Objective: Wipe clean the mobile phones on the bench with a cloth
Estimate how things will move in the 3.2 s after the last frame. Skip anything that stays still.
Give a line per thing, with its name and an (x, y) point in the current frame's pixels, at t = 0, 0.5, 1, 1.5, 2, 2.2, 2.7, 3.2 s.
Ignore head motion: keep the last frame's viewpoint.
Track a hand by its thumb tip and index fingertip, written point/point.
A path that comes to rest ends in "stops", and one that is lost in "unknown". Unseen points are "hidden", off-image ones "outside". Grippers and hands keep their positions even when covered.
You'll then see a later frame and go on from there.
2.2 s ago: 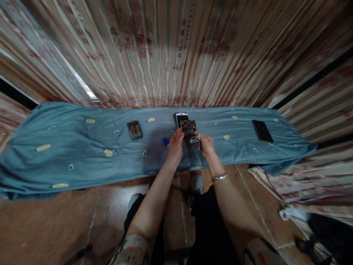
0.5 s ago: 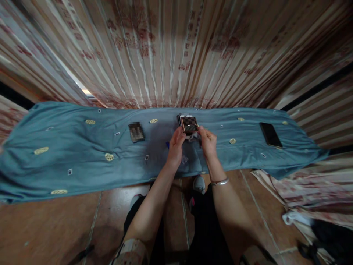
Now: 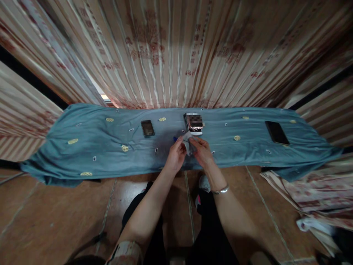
small grey cleaning cloth: (187, 141) (170, 143) (162, 146) (165, 148) (171, 151) (170, 150) (170, 152) (166, 151)
clear spray bottle with blue cap: (176, 140) (176, 140) (180, 145) (183, 160) (183, 161) (185, 159) (177, 159) (180, 152)
left hand: (183, 137)/(184, 139) (166, 139)/(167, 140) (156, 140)/(157, 142) (159, 142)/(163, 144) (166, 144)/(170, 145) (165, 144)/(168, 145) (169, 147)/(171, 147) (163, 146)/(166, 146)
right hand: (188, 138)/(187, 137) (187, 136)/(185, 138) (179, 147)/(178, 142) (178, 154)/(177, 149) (178, 159)/(180, 139) (181, 156)/(181, 137) (178, 160)/(173, 145) (180, 154)/(178, 138)

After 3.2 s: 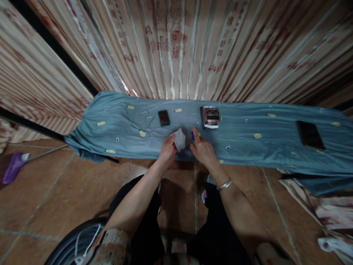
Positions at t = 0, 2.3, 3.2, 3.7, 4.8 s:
small grey cleaning cloth: (180, 139) (183, 140) (192, 138) (188, 135) (170, 146)
small black mobile phone: (164, 118) (162, 119) (182, 150) (179, 149) (170, 149)
left hand: (177, 134)/(180, 134) (169, 126)/(156, 111) (188, 159)/(172, 137) (173, 145)/(180, 146) (167, 143)/(175, 140)
right hand: (192, 144)/(193, 128) (183, 135)/(183, 137) (187, 139)/(187, 140) (184, 139)/(185, 140) (167, 165)/(168, 144)

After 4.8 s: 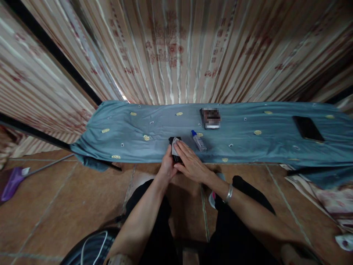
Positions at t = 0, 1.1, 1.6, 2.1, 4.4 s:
small grey cleaning cloth: (175, 146) (181, 145) (179, 152) (185, 144) (185, 143)
small black mobile phone: (175, 150) (180, 155) (182, 148) (183, 155) hidden
right hand: (173, 166)/(173, 144) (182, 159)/(180, 140) (179, 165)/(174, 151) (186, 155)/(184, 138) (190, 149)/(182, 138)

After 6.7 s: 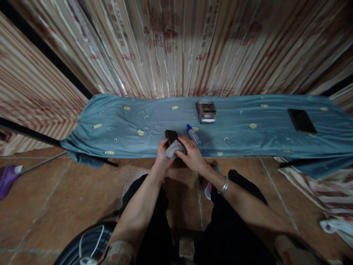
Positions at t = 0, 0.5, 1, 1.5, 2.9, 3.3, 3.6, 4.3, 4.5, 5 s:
small grey cleaning cloth: (174, 149) (175, 150) (175, 148) (178, 144) (175, 140) (171, 144) (181, 142) (185, 136) (191, 138) (194, 144)
small black mobile phone: (172, 140) (174, 140) (171, 138) (175, 144) (173, 149) (174, 146) (178, 148) (182, 146) (181, 144) (182, 142)
left hand: (168, 138)/(172, 137) (168, 138)/(175, 135) (164, 132)/(174, 133) (167, 137)/(178, 136) (164, 139)/(178, 134) (165, 137)/(178, 135) (173, 139)/(183, 142) (186, 153)/(179, 136) (185, 152)/(175, 134) (187, 152)/(176, 136)
right hand: (176, 150)/(176, 138) (175, 149)/(179, 133) (176, 148)/(178, 141) (181, 145)/(178, 131) (177, 151)/(171, 137) (175, 155)/(168, 144) (183, 145)/(177, 135) (183, 142)/(182, 136) (184, 141)/(185, 135) (189, 137)/(190, 136)

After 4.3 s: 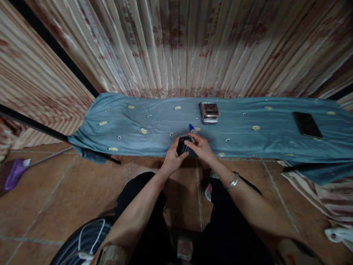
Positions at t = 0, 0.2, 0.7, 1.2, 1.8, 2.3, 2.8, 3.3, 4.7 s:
small grey cleaning cloth: (188, 135) (193, 138) (195, 144) (187, 131) (174, 139) (183, 134) (174, 139) (172, 143) (174, 139)
small black mobile phone: (184, 145) (183, 143) (184, 141) (180, 142) (179, 139) (181, 146) (181, 142) (175, 139) (177, 145)
left hand: (188, 152)/(181, 136) (186, 151)/(177, 133) (188, 152)/(178, 135) (184, 150)/(171, 129) (180, 148)/(162, 129) (185, 153)/(172, 129) (182, 152)/(166, 130) (177, 147)/(158, 126) (178, 151)/(163, 130)
right hand: (184, 141)/(184, 136) (186, 140)/(187, 135) (191, 137)/(192, 136) (190, 140)/(185, 131) (175, 155)/(167, 143) (185, 143)/(180, 134) (174, 156)/(168, 145) (177, 156)/(169, 146) (174, 152)/(168, 142)

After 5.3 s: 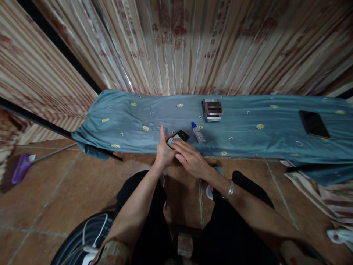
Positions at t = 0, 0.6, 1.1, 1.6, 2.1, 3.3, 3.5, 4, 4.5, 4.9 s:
small grey cleaning cloth: (173, 141) (183, 134) (173, 136) (181, 131) (181, 130) (171, 138) (173, 135) (181, 130) (181, 131) (178, 135)
small black mobile phone: (179, 138) (174, 140) (180, 140) (178, 143) (173, 139) (180, 137) (181, 139) (178, 143) (172, 137) (170, 136)
left hand: (178, 145)/(161, 125) (181, 147)/(160, 125) (179, 147)/(163, 128) (184, 149)/(165, 126) (178, 145)/(158, 124) (178, 145)/(161, 127) (181, 147)/(165, 128) (183, 149)/(164, 125) (177, 144)/(156, 124) (175, 141)/(154, 124)
right hand: (176, 155)/(169, 144) (183, 146)/(178, 136) (172, 152)/(167, 141) (182, 139)/(178, 132) (183, 139)/(178, 132) (172, 153)/(166, 142) (173, 150)/(168, 139) (184, 138)/(180, 131) (184, 141)/(180, 132) (178, 149)/(173, 137)

